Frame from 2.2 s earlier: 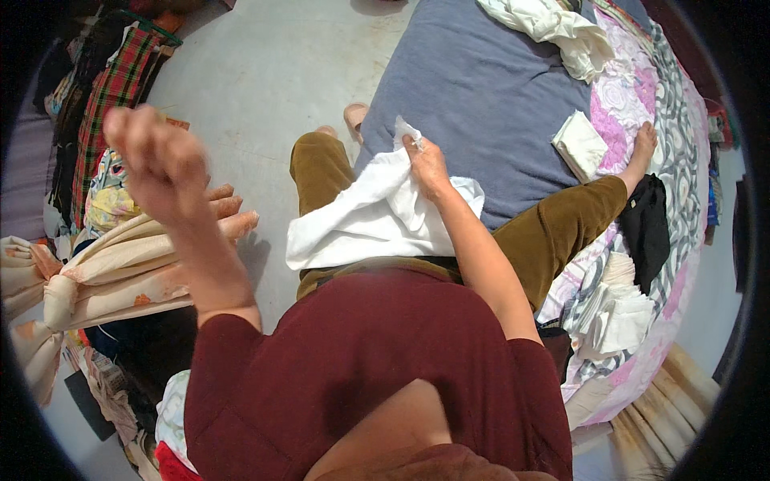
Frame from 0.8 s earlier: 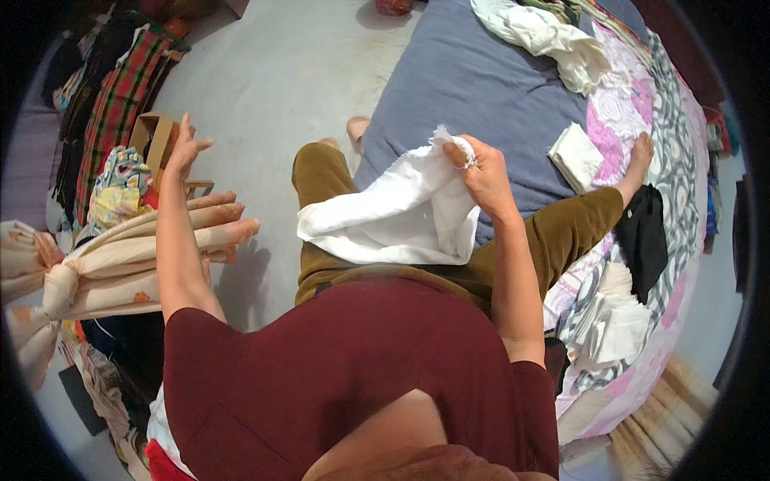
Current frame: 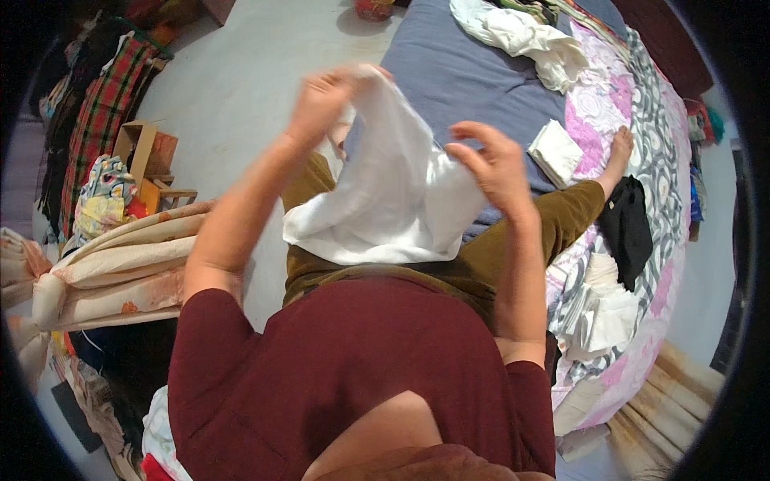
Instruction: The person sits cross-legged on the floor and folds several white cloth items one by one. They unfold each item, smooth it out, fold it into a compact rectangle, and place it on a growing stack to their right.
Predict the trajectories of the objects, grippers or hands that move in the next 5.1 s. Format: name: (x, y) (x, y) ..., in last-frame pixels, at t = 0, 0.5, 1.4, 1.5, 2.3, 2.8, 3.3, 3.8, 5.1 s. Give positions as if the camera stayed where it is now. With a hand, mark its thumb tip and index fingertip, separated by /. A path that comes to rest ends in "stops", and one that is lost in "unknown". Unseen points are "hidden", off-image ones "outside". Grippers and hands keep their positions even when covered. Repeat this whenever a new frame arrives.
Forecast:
white frayed cloth: (387, 186) (408, 111) (424, 133) (421, 135) (422, 140) (426, 145) (433, 146) (438, 137) (450, 137)
left hand: (367, 76)/(383, 80) outside (236, 154)/(245, 148) (250, 162)/(257, 157) (298, 92)/(299, 95) (341, 101)/(346, 104) (361, 112)/(366, 117) (368, 103)/(373, 105) (304, 69)/(305, 44)
right hand: (455, 146)/(457, 129) (608, 145)/(606, 145) (565, 272)/(564, 261) (550, 267)/(549, 259) (512, 129)/(515, 131) (536, 153)/(534, 148) (552, 144)/(551, 142) (575, 147)/(572, 140) (629, 231)/(632, 221)

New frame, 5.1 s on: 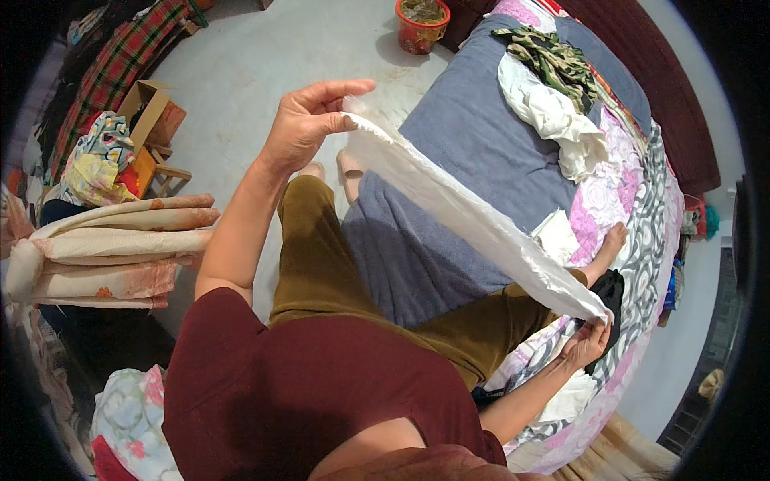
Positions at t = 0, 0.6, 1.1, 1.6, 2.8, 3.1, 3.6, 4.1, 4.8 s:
white frayed cloth: (469, 219) (479, 244) (487, 264) (471, 267) (480, 269) (477, 280) (439, 220) (448, 211) (451, 214)
left hand: (352, 116)/(360, 87) (265, 92)/(274, 82) (253, 92)/(262, 81) (245, 99)/(254, 86) (237, 110)/(245, 103) (235, 111)/(241, 104) (343, 91)/(341, 89) (367, 91)/(360, 79) unknown
right hand: (603, 322)/(607, 313) (599, 332)/(605, 321) (591, 339)/(591, 327) (558, 329)/(566, 319) (588, 339)/(586, 337) (593, 346)/(590, 344) (554, 253)/(558, 247) (550, 237)/(554, 234) (503, 278)/(525, 266)

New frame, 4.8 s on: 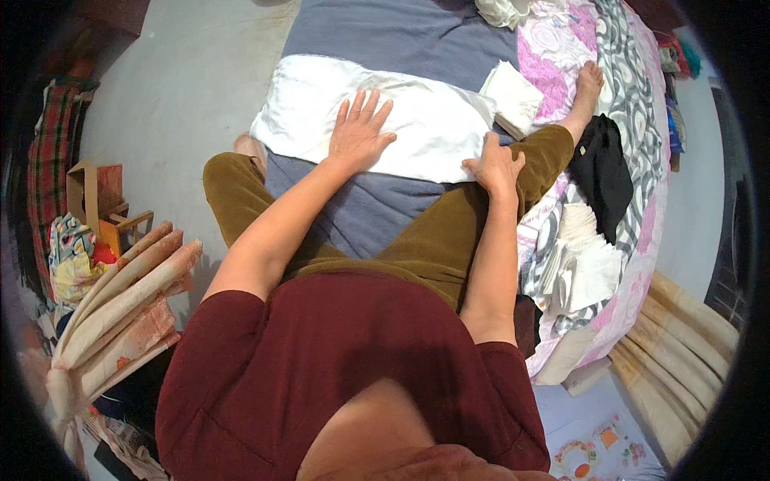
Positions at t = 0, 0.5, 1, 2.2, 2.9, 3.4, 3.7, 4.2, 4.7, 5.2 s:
white frayed cloth: (375, 118) (374, 114) (372, 117) (365, 134) (332, 125) (341, 126) (343, 126) (340, 127) (341, 128) (324, 119)
right hand: (465, 162)/(488, 140) (470, 137)/(487, 138) (474, 126)/(474, 133) (515, 133)/(511, 103) (429, 125)/(446, 112) (406, 148)/(422, 149) (407, 169)/(418, 157) (411, 135)/(414, 146) (409, 113)/(400, 102) (382, 109)/(388, 105)

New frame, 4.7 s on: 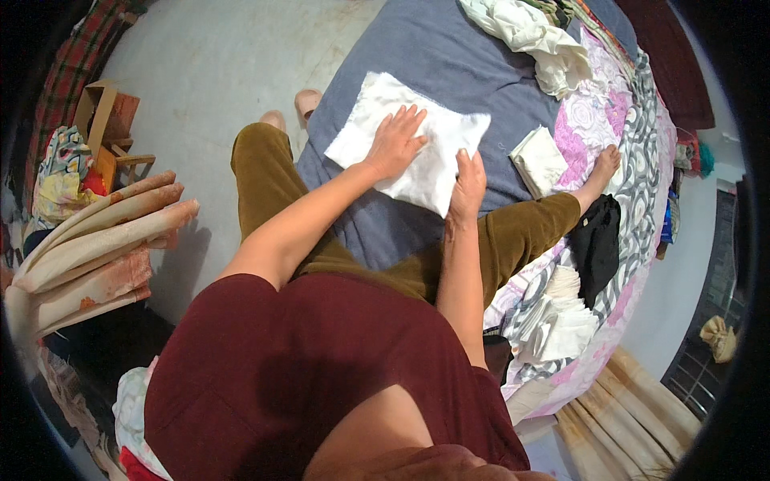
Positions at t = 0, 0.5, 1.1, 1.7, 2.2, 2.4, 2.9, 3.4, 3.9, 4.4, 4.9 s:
white frayed cloth: (407, 142) (385, 127) (379, 132) (388, 141) (533, 237) (588, 301) (568, 330) stops
cream-white cloth: (551, 52) (551, 52) (551, 52) (551, 52) (551, 52) (551, 52) (551, 52) (551, 52) (551, 52) (549, 30) (383, 167)
left hand: (423, 140)/(422, 111) (354, 108)/(375, 114) (352, 150)/(355, 124) (331, 126)/(319, 113) (325, 136)/(343, 136) (318, 129)/(338, 129) (316, 129)/(332, 125) (335, 133)/(343, 132) (402, 162)/(409, 132) (400, 156)/(406, 134) (348, 124)/(381, 123)
right hand: (461, 149)/(454, 136) (432, 136)/(435, 133) (404, 123)/(401, 132) (406, 143)/(401, 133) (538, 246)/(542, 226) (592, 314)/(598, 301) (583, 343)/(594, 358) (574, 305)/(596, 319) (539, 73)/(542, 67) (575, 59)/(567, 44) (420, 195)/(412, 195)

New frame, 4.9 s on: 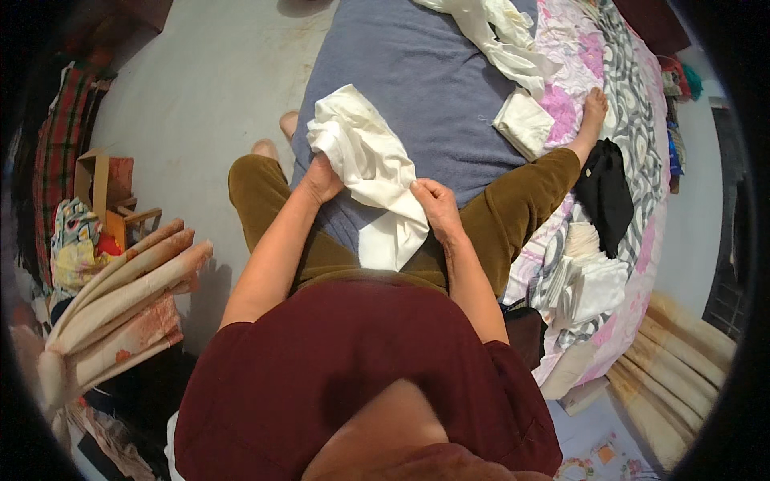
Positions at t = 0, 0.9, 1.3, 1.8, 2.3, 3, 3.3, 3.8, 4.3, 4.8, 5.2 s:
cream-white cloth: (371, 168) (366, 149) (326, 192) (309, 202) (371, 125) (378, 115) (366, 146) (366, 123) (379, 102) (404, 104) (381, 74)
left hand: (324, 136)/(357, 127) (286, 146)/(293, 130) (237, 178)/(251, 165) (333, 284)/(339, 241) (232, 71)/(231, 59) (206, 179)/(214, 169) (215, 216)/(227, 201) (208, 170)/(215, 165) (246, 80)/(237, 75) (380, 78)/(373, 56) (361, 17)/(361, 8)
right hand: (413, 186)/(406, 188) (402, 206)/(405, 185) (369, 281)/(365, 266) (368, 285)/(346, 279) (551, 107)/(549, 83) (530, 211)/(522, 198) (503, 225)/(493, 216) (532, 174)/(523, 164) (511, 62)/(519, 62) (396, 119)/(386, 121) (458, 81)/(445, 59)

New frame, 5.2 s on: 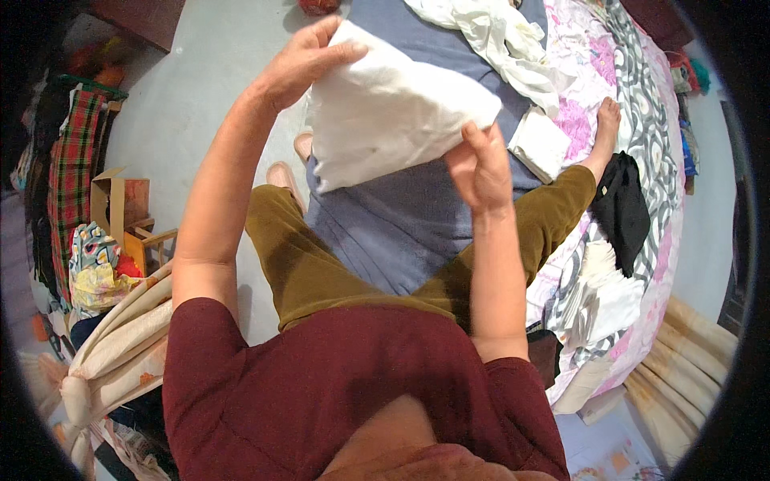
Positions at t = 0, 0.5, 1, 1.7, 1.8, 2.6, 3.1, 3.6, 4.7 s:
cream-white cloth: (391, 108) (425, 29) (399, 164) (400, 171) (401, 170) (403, 173) (401, 168) (404, 174) (407, 133)
left hand: (366, 49)/(366, 37) (338, 24)/outside (358, 215)/(337, 176) (359, 212)/(347, 178) (357, 210)/(347, 180) (354, 191)/(346, 163) (383, 144)/(380, 115) (349, 151)/(373, 133) (364, 140)/(362, 150)
right hand: (471, 118)/(457, 91) (539, 71)/(524, 45) (443, 218)/(443, 215) (434, 143)/(435, 146) (448, 137)/(445, 137) (459, 129)/(470, 119) (405, 203)/(424, 173) (454, 193)/(442, 173) (450, 140)/(450, 147)

